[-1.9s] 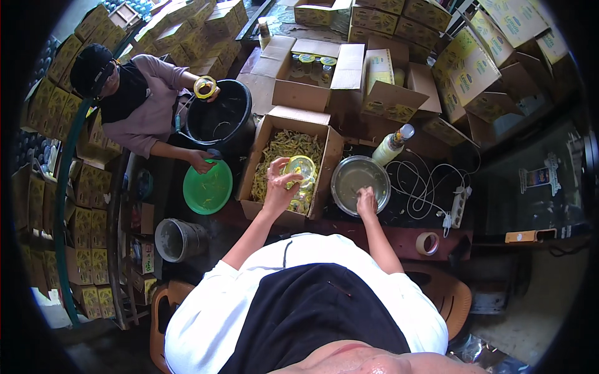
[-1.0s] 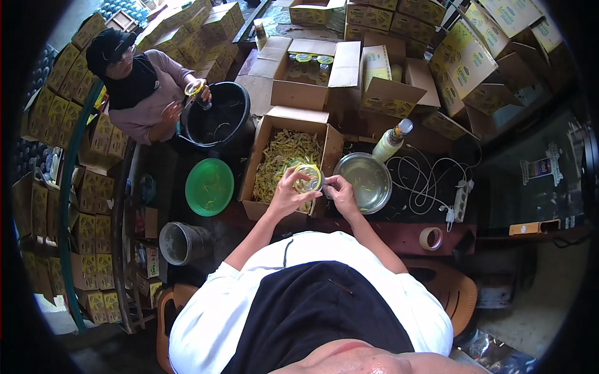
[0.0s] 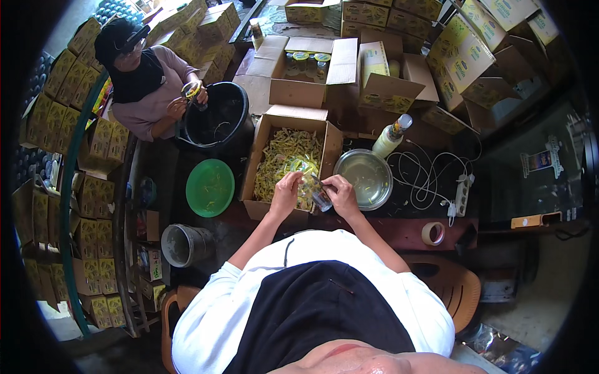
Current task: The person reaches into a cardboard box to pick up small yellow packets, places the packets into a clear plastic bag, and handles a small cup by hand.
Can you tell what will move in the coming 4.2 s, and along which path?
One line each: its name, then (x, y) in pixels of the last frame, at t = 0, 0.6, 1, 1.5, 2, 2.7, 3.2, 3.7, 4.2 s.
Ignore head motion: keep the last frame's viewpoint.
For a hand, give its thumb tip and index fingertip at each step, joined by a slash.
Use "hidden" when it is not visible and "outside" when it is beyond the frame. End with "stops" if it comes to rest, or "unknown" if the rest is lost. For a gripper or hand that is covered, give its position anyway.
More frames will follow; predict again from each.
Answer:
clear plastic cup with yellow rim: (314, 192) (306, 188) (310, 186) (308, 187) (298, 179) stops
small metal blade: (318, 181) (323, 179) (318, 177) (312, 170) (311, 176) stops
right hand: (327, 189)/(325, 184) (325, 188)/(325, 182) (323, 185)/(322, 179) (316, 177)/(314, 171) (316, 183)/(314, 177) (308, 184)/(307, 175) (316, 177)/(316, 173) (309, 185)/(308, 177) (316, 183)/(314, 178)

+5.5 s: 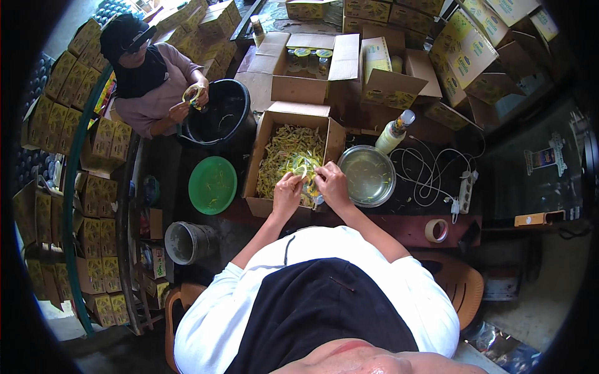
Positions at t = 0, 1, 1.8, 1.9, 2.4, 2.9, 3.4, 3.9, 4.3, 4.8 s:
clear plastic cup with yellow rim: (307, 183) (303, 190) (301, 196) (301, 196) (293, 196) (286, 176) (298, 182) (303, 190) (294, 178) (298, 181)
small metal blade: (315, 171) (315, 174) (304, 181) (304, 181) (298, 179) (299, 174) (307, 170) (315, 177) (336, 181) (337, 207)
left hand: (302, 181)/(302, 179) (297, 192)/(300, 186) (295, 197)/(298, 192) (296, 196)/(298, 192) (284, 193)/(287, 186) (279, 184)/(282, 178) (289, 188)/(292, 184) (296, 196)/(299, 192) (287, 187)/(288, 182) (294, 187)/(292, 183)
right hand: (318, 177)/(317, 173) (318, 183)/(317, 178) (308, 185)/(306, 180) (308, 184)/(305, 179) (303, 183)/(300, 178) (303, 175)/(303, 171) (313, 177)/(311, 173) (313, 179)/(312, 175) (340, 186)/(339, 180) (343, 212)/(343, 206)

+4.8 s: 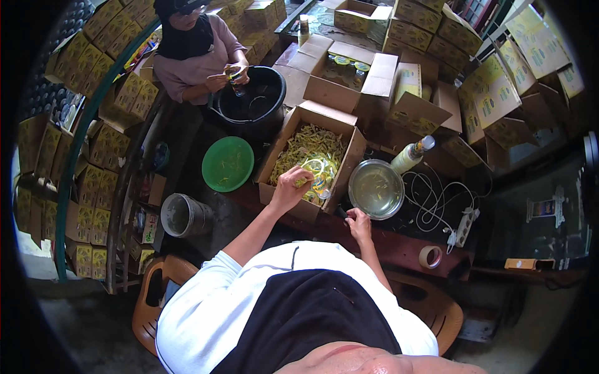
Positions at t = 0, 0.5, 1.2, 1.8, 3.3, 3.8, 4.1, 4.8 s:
clear plastic cup with yellow rim: (316, 177) (318, 180) (317, 189) (326, 187) (325, 167) (321, 164) (321, 162) (322, 167)
small metal blade: (343, 213) (344, 189) (335, 194) (339, 194) (327, 172) stops
left hand: (312, 181)/(311, 177) (315, 186)/(315, 183) (322, 197)/(317, 173) (328, 197)/(325, 173) (318, 175)/(326, 159) (315, 171)/(321, 158) (317, 168)/(321, 156) (321, 175)/(319, 162)
right hand: (348, 219)/(349, 213) (347, 196)/(348, 191) (340, 203)/(340, 197) (343, 203)/(343, 198) (328, 182)/(328, 176) (326, 175)/(327, 170) stops

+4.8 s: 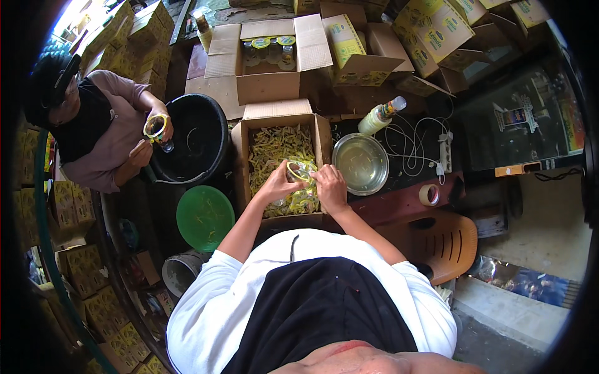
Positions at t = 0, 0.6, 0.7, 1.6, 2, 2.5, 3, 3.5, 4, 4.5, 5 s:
clear plastic cup with yellow rim: (301, 174) (301, 177) (301, 175) (300, 177) (301, 178) (301, 175) (302, 182) (310, 189) (310, 187) (302, 182) (300, 181)
left hand: (306, 183)/(295, 169) (306, 188)/(298, 173) (304, 186)/(294, 170) (305, 189)/(299, 169) (308, 193)/(300, 170) (309, 186)/(294, 159) (306, 189)/(302, 185) (314, 193)/(311, 189) (314, 194)/(310, 189) (303, 185)/(300, 180) (301, 184)/(301, 179)
right hand: (316, 178)/(314, 176) (320, 182)/(316, 178) (322, 182)/(317, 179) (322, 188)/(317, 184) (326, 183)/(325, 181) (324, 186)/(326, 185) (324, 188)/(325, 185) (325, 181)/(325, 179) (325, 181)/(326, 178) (321, 185)/(321, 181) (314, 184)/(314, 179)

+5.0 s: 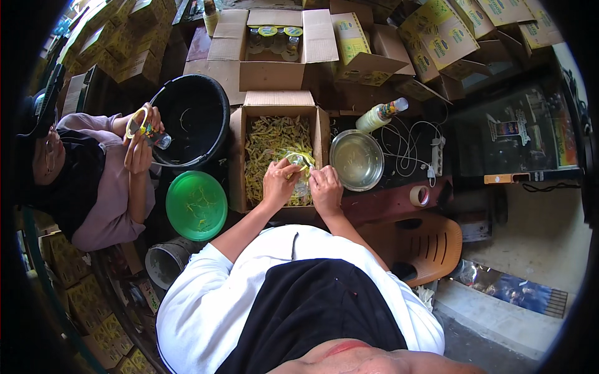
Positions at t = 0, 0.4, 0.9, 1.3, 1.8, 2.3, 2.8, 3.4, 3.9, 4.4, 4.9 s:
clear plastic cup with yellow rim: (299, 172) (295, 170) (300, 176) (301, 185) (292, 191) (295, 193) (275, 182) (276, 181) (281, 188) (282, 194) (283, 176)
small metal blade: (310, 170) (315, 166) (312, 168) (313, 172) (318, 189) (311, 190) (291, 183) (295, 174) (301, 177) (303, 180) (322, 181)
left hand: (299, 175)/(299, 170) (298, 171)/(296, 169) (304, 177)/(302, 175) (307, 183)/(305, 181) (291, 186)/(287, 184) (289, 193)/(288, 186) (281, 179)/(279, 175) (282, 182)/(285, 177) (283, 188)/(289, 182) (282, 192)/(287, 187) (271, 161)/(274, 162)
right hand: (313, 176)/(313, 171) (317, 175)/(318, 171) (314, 175)/(314, 170) (316, 179)/(316, 175) (321, 194)/(321, 191) (314, 199)/(315, 195) (294, 190)/(294, 184) (295, 180)/(296, 176) (300, 182)/(303, 179) (302, 185)/(305, 182) (323, 188)/(326, 184)

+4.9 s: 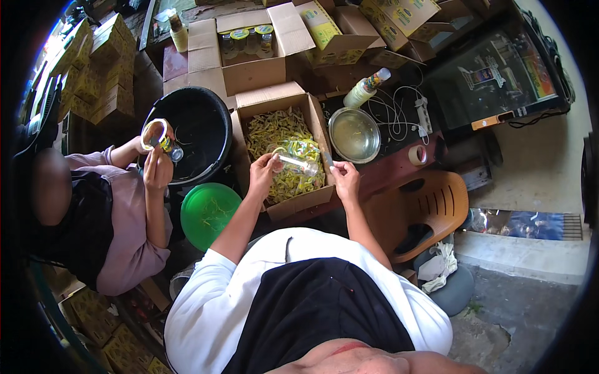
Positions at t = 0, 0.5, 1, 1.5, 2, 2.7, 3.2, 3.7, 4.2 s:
clear plastic cup with yellow rim: (295, 165) (303, 162) (365, 103) (382, 78) stops
small metal blade: (329, 161) (324, 158) (387, 100) (399, 77) (374, 88) (376, 110) (369, 127) (346, 139) (338, 168)
clear plastic cup with yellow printed lid: (266, 46) (266, 46) (266, 46) (266, 46) (266, 46) (259, 47) (259, 47) (298, 109) (319, 177)
left hand: (277, 155)/(280, 155) (283, 157)/(285, 160) (282, 156)/(283, 158) (276, 156)/(279, 157) (293, 93)/(294, 91) (267, 50)/(249, 44) (260, 41)/(246, 43) (270, 109)/(282, 111) (307, 197)/(319, 171)
right hand: (332, 167)/(334, 163) (317, 171)/(319, 160) (368, 109)/(378, 105) (382, 77)/(393, 79) (363, 91)/(376, 88) (364, 105)/(380, 102) (356, 131)/(366, 124) (344, 145)/(343, 135) (339, 174)/(338, 169)

